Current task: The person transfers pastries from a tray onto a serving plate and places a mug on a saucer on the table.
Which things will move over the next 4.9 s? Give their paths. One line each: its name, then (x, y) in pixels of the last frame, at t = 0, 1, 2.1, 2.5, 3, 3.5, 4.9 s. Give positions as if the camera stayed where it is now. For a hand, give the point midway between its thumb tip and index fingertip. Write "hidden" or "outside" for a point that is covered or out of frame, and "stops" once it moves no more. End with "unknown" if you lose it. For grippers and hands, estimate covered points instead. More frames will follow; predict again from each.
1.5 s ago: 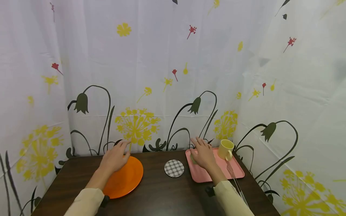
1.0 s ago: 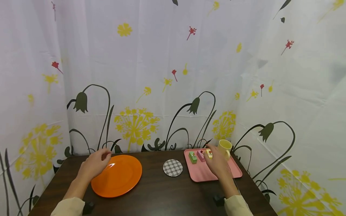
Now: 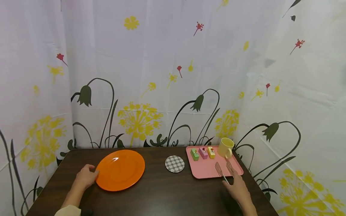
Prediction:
metal tongs: (227, 179) (230, 182) (228, 175) (218, 172) (209, 171) (208, 170) (208, 167)
right hand: (220, 173) (227, 185) (220, 177) (211, 173) (204, 173) (203, 171) (203, 169)

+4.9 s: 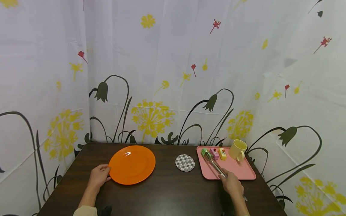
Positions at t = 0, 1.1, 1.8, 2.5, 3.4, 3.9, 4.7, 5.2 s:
metal tongs: (219, 169) (204, 163) (181, 162) (160, 165) (143, 172) (140, 172) stops
green pastry: (205, 154) (191, 143) (166, 143) (144, 148) (126, 158) (122, 159) stops
right hand: (213, 171) (198, 163) (176, 162) (155, 166) (139, 171) (137, 170) stops

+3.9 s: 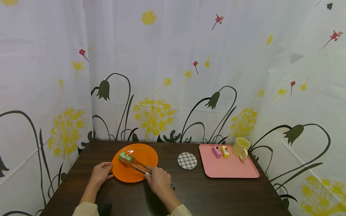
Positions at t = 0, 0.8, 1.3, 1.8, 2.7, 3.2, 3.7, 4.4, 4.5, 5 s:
metal tongs: (142, 170) (142, 170) (143, 169) (153, 166) (177, 167) (187, 164) (201, 162) (224, 166) stops
right hand: (139, 168) (138, 169) (139, 167) (148, 163) (170, 164) (180, 162) (196, 161) (218, 163) (219, 164) (219, 166)

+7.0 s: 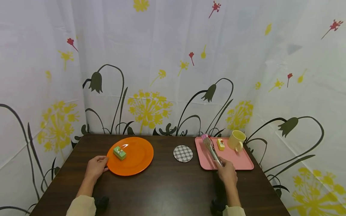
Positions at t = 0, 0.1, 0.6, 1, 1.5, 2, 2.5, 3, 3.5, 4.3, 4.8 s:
metal tongs: (216, 158) (215, 157) (208, 156) (203, 155) (193, 154) (183, 154) (174, 154) (162, 156) (153, 157) (145, 157) (144, 158)
pink pastry: (206, 139) (205, 138) (199, 136) (193, 135) (180, 135) (170, 134) (160, 136) (147, 140) (140, 142) (131, 147) (130, 148)
right hand: (209, 158) (209, 158) (203, 157) (196, 155) (187, 154) (177, 154) (168, 155) (157, 158) (150, 157) (142, 158) (140, 159)

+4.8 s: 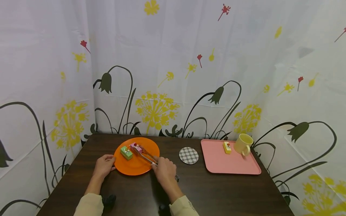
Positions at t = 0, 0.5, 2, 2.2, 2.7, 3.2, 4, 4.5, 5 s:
metal tongs: (150, 158) (150, 159) (171, 163) (177, 164) (194, 162) (212, 164) (231, 165) (237, 164) (237, 163)
right hand: (146, 159) (147, 159) (167, 163) (172, 162) (189, 160) (205, 162) (225, 167) (230, 165) (230, 167)

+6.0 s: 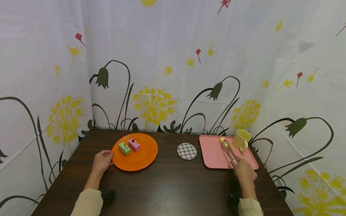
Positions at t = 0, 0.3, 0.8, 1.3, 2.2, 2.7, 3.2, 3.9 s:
metal tongs: (232, 157) (232, 157) (232, 158) (230, 158) (221, 157) (211, 155) (202, 152) (178, 154)
yellow pastry: (224, 143) (224, 143) (224, 143) (223, 141) (213, 137) (201, 134) (192, 129) (164, 133)
right hand: (226, 158) (226, 159) (225, 160) (224, 160) (214, 158) (204, 155) (195, 151) (172, 153)

